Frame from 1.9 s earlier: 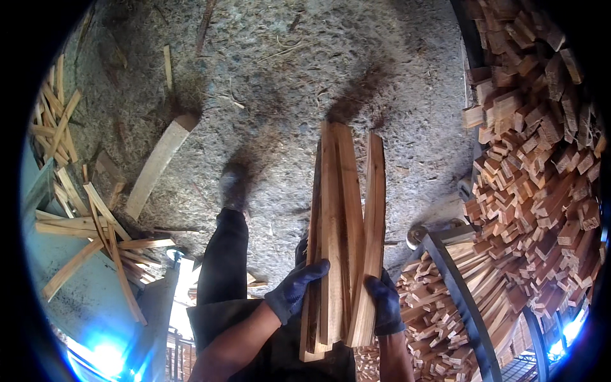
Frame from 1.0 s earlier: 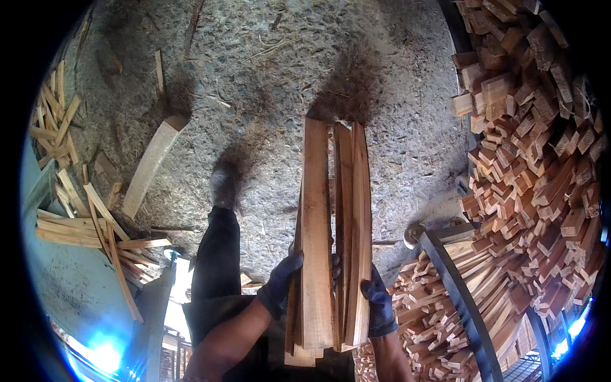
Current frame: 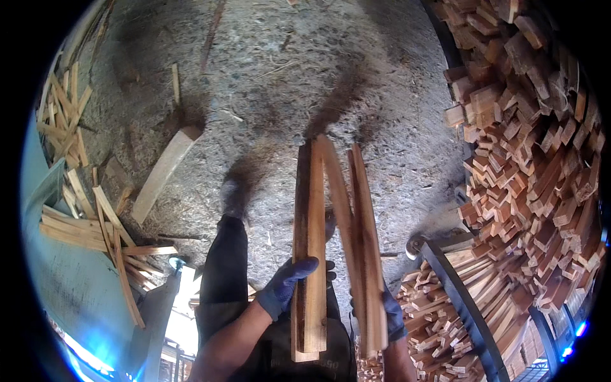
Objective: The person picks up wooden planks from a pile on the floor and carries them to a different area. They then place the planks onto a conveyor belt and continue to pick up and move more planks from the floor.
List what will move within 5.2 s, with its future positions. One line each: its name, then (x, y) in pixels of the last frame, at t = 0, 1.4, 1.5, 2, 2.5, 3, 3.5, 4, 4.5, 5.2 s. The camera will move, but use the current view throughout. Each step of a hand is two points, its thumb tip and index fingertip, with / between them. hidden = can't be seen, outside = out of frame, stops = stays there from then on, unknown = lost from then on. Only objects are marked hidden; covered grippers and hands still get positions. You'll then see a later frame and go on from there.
bundle of wooden planks: (329, 248) (304, 264) (304, 263) (315, 257) (323, 257) (321, 258) (331, 260) (293, 302) hidden hidden
left hand: (314, 263)/(322, 259) (287, 262)/(291, 258) (296, 265)/(297, 261) (327, 281)/(314, 258) (300, 273)/(310, 272) (325, 281)/(316, 267) (336, 268)/(329, 251) (284, 380)/(282, 306) unknown
right hand: (384, 298)/(366, 280) (317, 299)/(335, 272) (313, 299)/(327, 273) (319, 296)/(326, 273) (344, 293)/(347, 272) (330, 300)/(344, 271) (355, 271)/(358, 248) outside/(360, 322) outside unknown

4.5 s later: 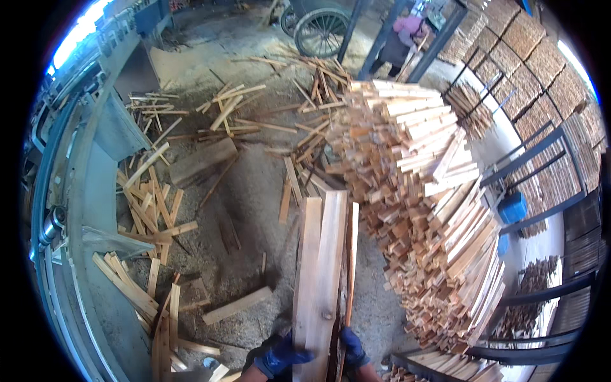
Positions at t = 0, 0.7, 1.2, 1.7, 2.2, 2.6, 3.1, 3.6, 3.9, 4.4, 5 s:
bundle of wooden planks: (323, 291) (386, 220) (333, 183) (286, 120) (231, 83) (205, 89) (199, 118) (202, 147) (208, 164) (215, 171) (199, 160)
pale wooden plank: (226, 113) (226, 113) (226, 113) (226, 113) (226, 113) (226, 113) (226, 113) (226, 113) (226, 113) (223, 117) (199, 146)
left hand: (313, 352)/(311, 328) (343, 308)/(341, 288) (319, 269)/(304, 240) (276, 169)/(279, 165) (223, 150)/(222, 142) (204, 159)/(204, 147) (200, 158)/(200, 159) (197, 153)/(208, 156) (212, 170)/(218, 170) (225, 174)/(226, 176) (196, 172)/(206, 178)
right hand: (344, 329)/(331, 323) (382, 283)/(367, 270) (365, 230)/(346, 224) (299, 141)/(295, 148) (247, 75)/(244, 79) (240, 64)/(233, 71) (212, 92)/(209, 104) (208, 139)/(207, 148) (214, 154)/(218, 163) (219, 124)/(220, 127) (205, 158)/(211, 154)

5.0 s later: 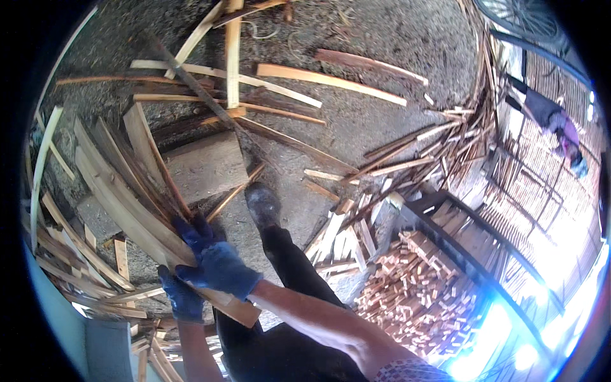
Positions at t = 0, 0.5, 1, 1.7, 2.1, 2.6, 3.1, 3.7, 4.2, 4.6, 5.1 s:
bundle of wooden planks: (148, 205) (246, 300) (282, 294) (285, 297) (299, 301) (300, 307) (263, 281) (241, 258) (268, 284) stops
pale wooden plank: (148, 237) (259, 347) hidden hidden hidden hidden hidden hidden hidden hidden hidden
narrow reddish wooden slat: hidden (349, 276) (349, 276) (349, 276) (349, 276) (349, 276) (349, 276) (345, 284) (364, 310) (361, 301) (366, 286)
left hand: (158, 266)/(177, 247) (245, 363)/(242, 346) (286, 310)/(269, 299) (276, 318)/(260, 307) (305, 311)/(288, 303) (303, 320)/(289, 310) (255, 309)/(244, 297) (247, 299)/(237, 294) (267, 308)/(251, 302) (270, 309)/(260, 305) (270, 308)/(260, 303)
right hand: (182, 272)/(185, 219) (291, 381)/(296, 347) (298, 321)/(283, 302) (295, 343)/(296, 316) (305, 332)/(299, 308) (305, 341)/(302, 315) (321, 292)/(320, 285) (313, 295)/(311, 293) (358, 349)/(346, 348) (346, 349)/(330, 342) (353, 304)/(346, 290)

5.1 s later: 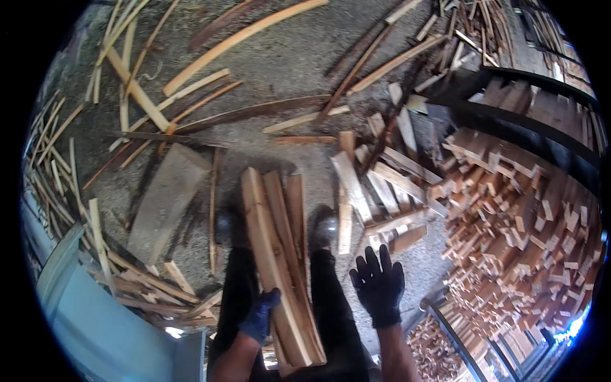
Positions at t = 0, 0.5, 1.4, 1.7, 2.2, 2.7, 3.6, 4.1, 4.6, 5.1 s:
bundle of wooden planks: (280, 267) (280, 280) hidden hidden hidden hidden hidden hidden hidden hidden
left hand: (275, 291)/(277, 288) (277, 297)/(291, 291) (152, 361)/(157, 334) unknown
right hand: (391, 270)/(381, 251) (287, 334)/(308, 300) unknown

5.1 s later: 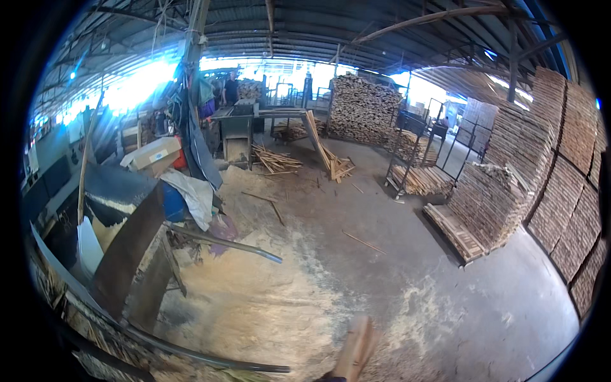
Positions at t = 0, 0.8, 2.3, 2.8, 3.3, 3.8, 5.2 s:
bundle of wooden planks: (354, 353) (330, 252) (263, 137) (240, 132) (230, 119) (222, 105) (228, 105)
left hand: (318, 365)/(322, 365) (327, 267)/(328, 271) (268, 153)/(265, 159) (244, 147)/(243, 151) (231, 133)/(229, 136) (217, 117)/(215, 119) (229, 109)/(226, 106)
right hand: outside (402, 341)/(399, 343) (319, 182)/(320, 185) (289, 175)/(288, 177) (269, 157)/(268, 158) (250, 143)/(248, 145) (222, 123)/(221, 124)

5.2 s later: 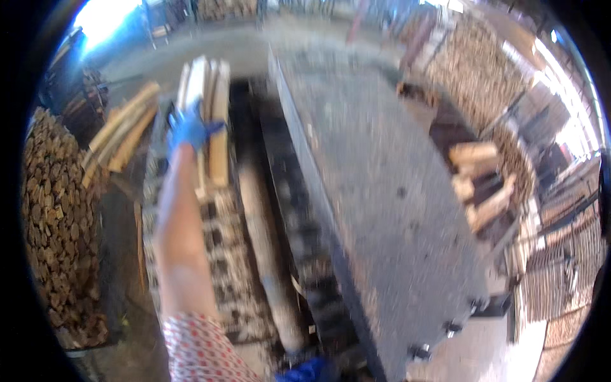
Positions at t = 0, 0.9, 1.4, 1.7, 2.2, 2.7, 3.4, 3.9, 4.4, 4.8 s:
bundle of wooden planks: (203, 124) (210, 162) hidden hidden hidden hidden hidden hidden hidden hidden
light yellow wooden plank: hidden hidden (460, 248) (460, 248) (460, 248) (460, 248) (460, 248) (455, 240) (467, 236) (471, 221)
left hand: (215, 125)/(190, 101) (175, 286)/(160, 267) (450, 349)/(454, 340) (440, 356)/(440, 351) (462, 314)/(457, 317) (486, 286)/(480, 288) (482, 265)/(475, 268) (458, 264)/(450, 265) (472, 261)/(466, 262) (467, 247)/(461, 240)
right hand: outside/(281, 374) outside (425, 377)/(422, 371) (443, 376)/(442, 372) (487, 333)/(486, 330) (509, 298)/(507, 296) (498, 258)/(494, 257) (464, 226)/(461, 227) (474, 227)/(472, 228) (468, 232)/(466, 233)

